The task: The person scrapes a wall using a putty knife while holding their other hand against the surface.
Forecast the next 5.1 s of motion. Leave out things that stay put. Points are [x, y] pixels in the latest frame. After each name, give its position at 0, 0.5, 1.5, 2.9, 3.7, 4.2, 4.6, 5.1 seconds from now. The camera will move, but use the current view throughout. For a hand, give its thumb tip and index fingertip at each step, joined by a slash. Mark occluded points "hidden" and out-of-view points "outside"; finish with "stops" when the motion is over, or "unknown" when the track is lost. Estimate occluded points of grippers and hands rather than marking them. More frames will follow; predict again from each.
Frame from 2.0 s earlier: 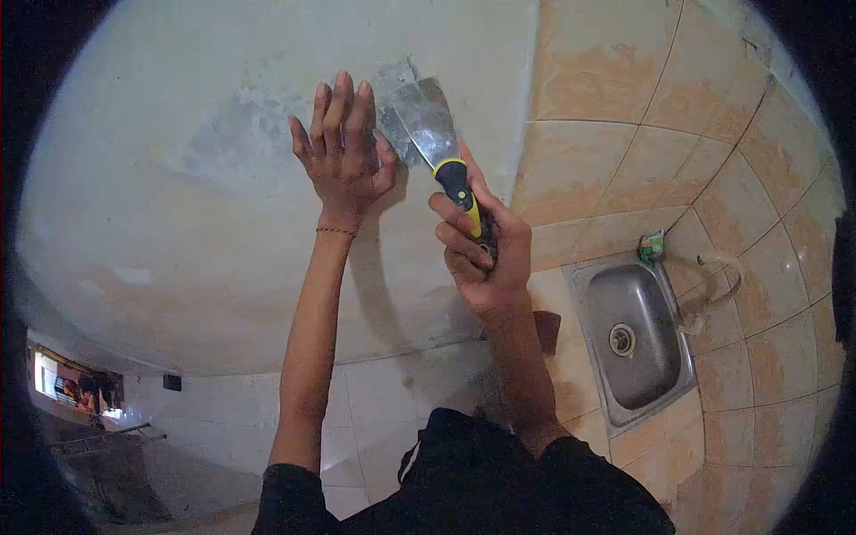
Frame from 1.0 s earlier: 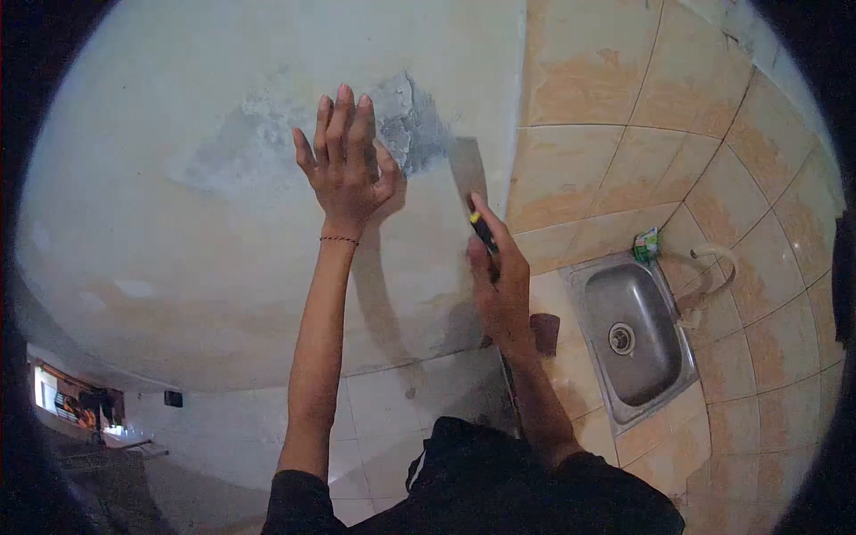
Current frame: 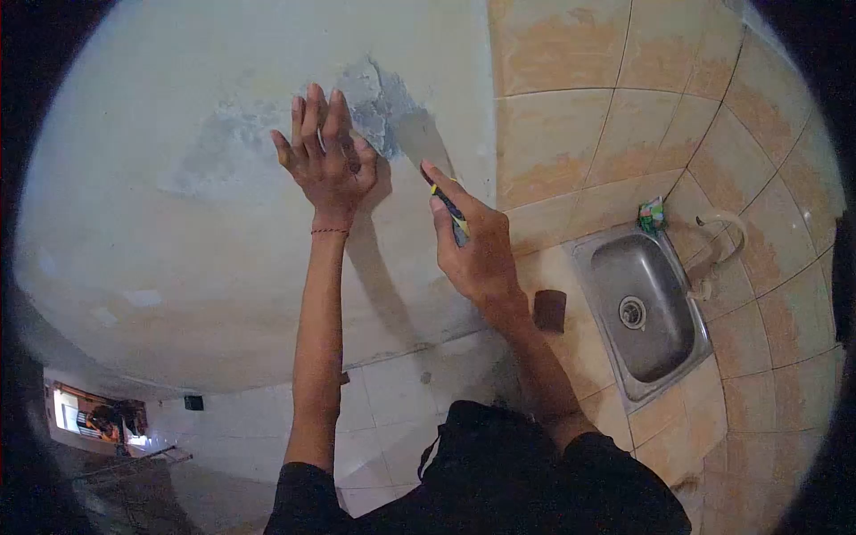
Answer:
putty knife with black and yellow handle: [435, 179] [426, 174] [423, 172] [418, 167] [418, 157] [453, 144] [465, 212] [425, 171]
right hand: [436, 206]/[431, 160] [432, 195]/[424, 161] [425, 188]/[416, 158] [426, 185]/[416, 154] [426, 181]/[417, 145] [458, 178]/[450, 130] [458, 247]/[460, 193] [460, 179]/[432, 140]

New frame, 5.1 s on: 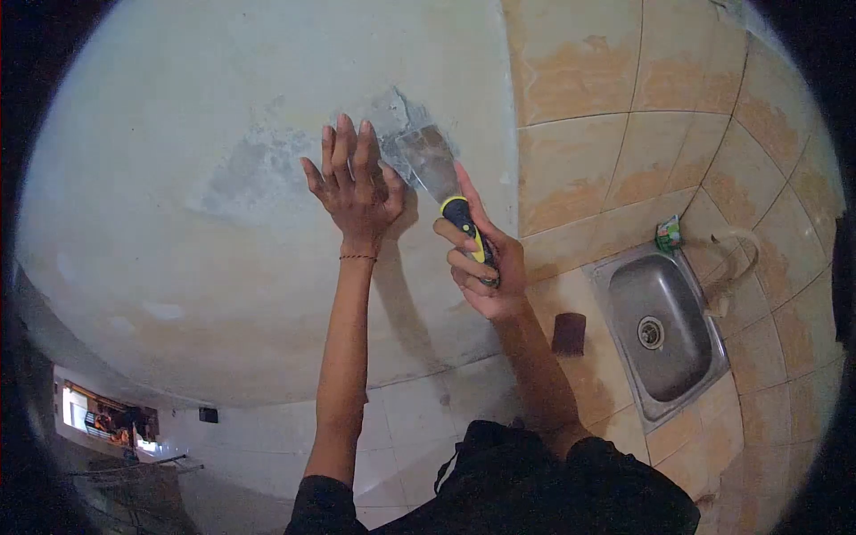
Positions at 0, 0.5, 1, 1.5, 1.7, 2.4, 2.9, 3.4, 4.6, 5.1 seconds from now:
right hand: [486, 209]/[458, 170] [486, 207]/[455, 172] [488, 199]/[455, 164] [477, 197]/[460, 201] [482, 197]/[465, 193] [483, 197]/[466, 198] [483, 200]/[466, 200] [483, 195]/[459, 181] [483, 195]/[452, 168] [486, 199]/[458, 173]

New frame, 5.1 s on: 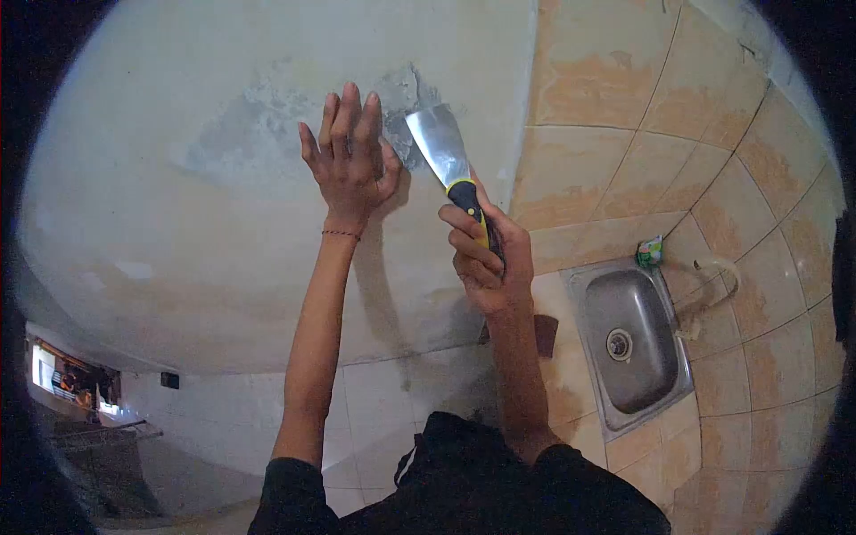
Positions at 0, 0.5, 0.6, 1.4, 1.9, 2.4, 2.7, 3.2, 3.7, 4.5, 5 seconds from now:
putty knife with black and yellow handle: [459, 185] [456, 156] [460, 170] [457, 175] [456, 177] [457, 183] [457, 187] [452, 167] [494, 162] [435, 170] [534, 138]
left hand: [385, 143]/[374, 94] [380, 145]/[375, 94] [379, 144]/[373, 94] [383, 144]/[374, 95] [384, 144]/[374, 95] [387, 143]/[375, 95] [384, 142]/[375, 96] [385, 145]/[375, 96] [382, 146]/[376, 95] [377, 144]/[371, 95] [371, 145]/[344, 99]
right hand: [485, 191]/[461, 160] [484, 167]/[464, 139] [485, 183]/[474, 173] [484, 183]/[479, 190] [483, 183]/[478, 195] [484, 191]/[477, 201] [480, 196]/[464, 183] [478, 178]/[461, 170] [503, 178]/[494, 135] [460, 180]/[432, 149] [547, 155]/[532, 121]

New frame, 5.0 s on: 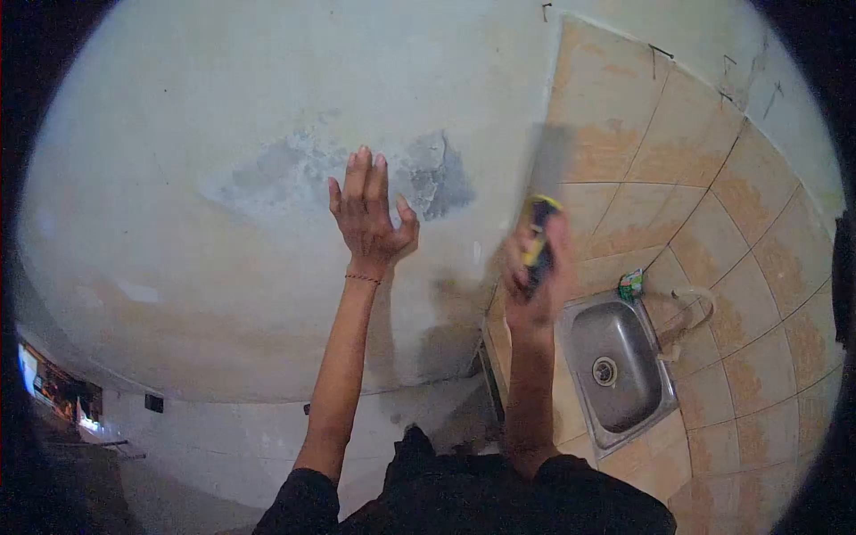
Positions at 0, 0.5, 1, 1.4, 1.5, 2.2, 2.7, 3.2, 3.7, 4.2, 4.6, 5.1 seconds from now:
putty knife with black and yellow handle: [543, 203] [551, 204] [555, 227] [477, 233] [478, 233] [474, 227] [488, 230] [485, 229] [488, 227] [485, 229] stops
right hand: [554, 220]/[540, 187] [577, 222]/[560, 212] [553, 245]/[566, 213] [505, 240]/[481, 208] [504, 240]/[479, 214] [498, 234]/[490, 245] [510, 237]/[508, 246] [508, 235]/[503, 244] [511, 233]/[507, 244] [509, 234]/[504, 243] [508, 228]/[501, 235] [502, 234]/[483, 214]

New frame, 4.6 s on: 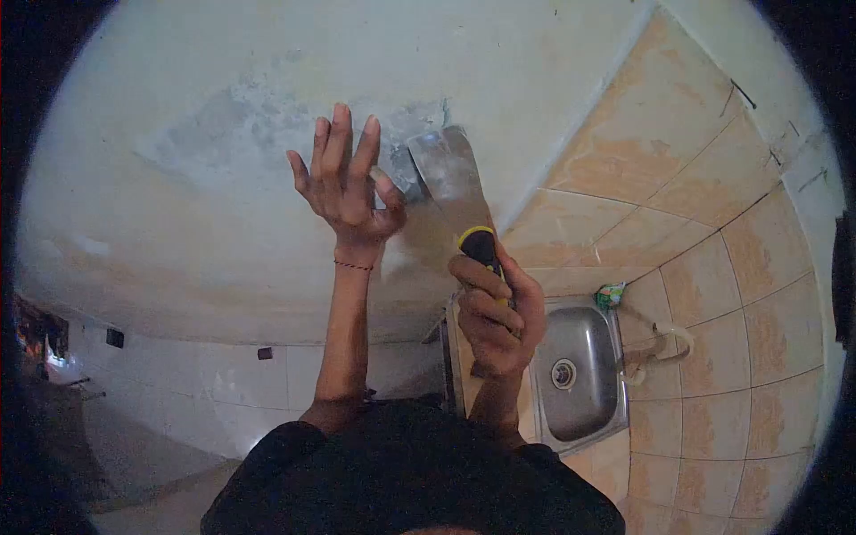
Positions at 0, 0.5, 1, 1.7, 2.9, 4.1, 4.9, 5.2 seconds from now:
putty knife with black and yellow handle: [475, 233] [470, 233] [465, 230] [484, 212] [460, 251] stops
right hand: [504, 244]/[494, 259] [495, 249]/[477, 221] [491, 248]/[471, 207] [474, 240]/[478, 191] [476, 265]/[442, 263] [470, 265]/[451, 281] stops

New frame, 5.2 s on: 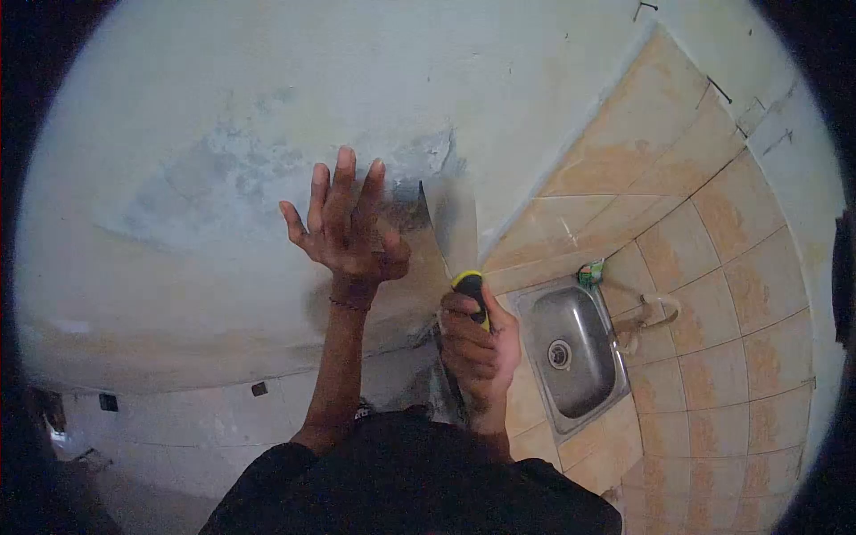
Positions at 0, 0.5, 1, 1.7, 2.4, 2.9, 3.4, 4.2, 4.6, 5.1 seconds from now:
putty knife with black and yellow handle: [465, 276] [466, 274] [467, 284] [464, 272] [484, 291] [492, 258] [490, 264] [487, 266] stops
right hand: [483, 283]/[473, 303] [485, 278]/[468, 297] [484, 289]/[472, 305] [484, 283]/[462, 298] [505, 299]/[467, 305] [480, 278]/[491, 241] [498, 276]/[499, 237] [505, 271]/[487, 257] [514, 280]/[494, 239] [511, 282]/[496, 243]

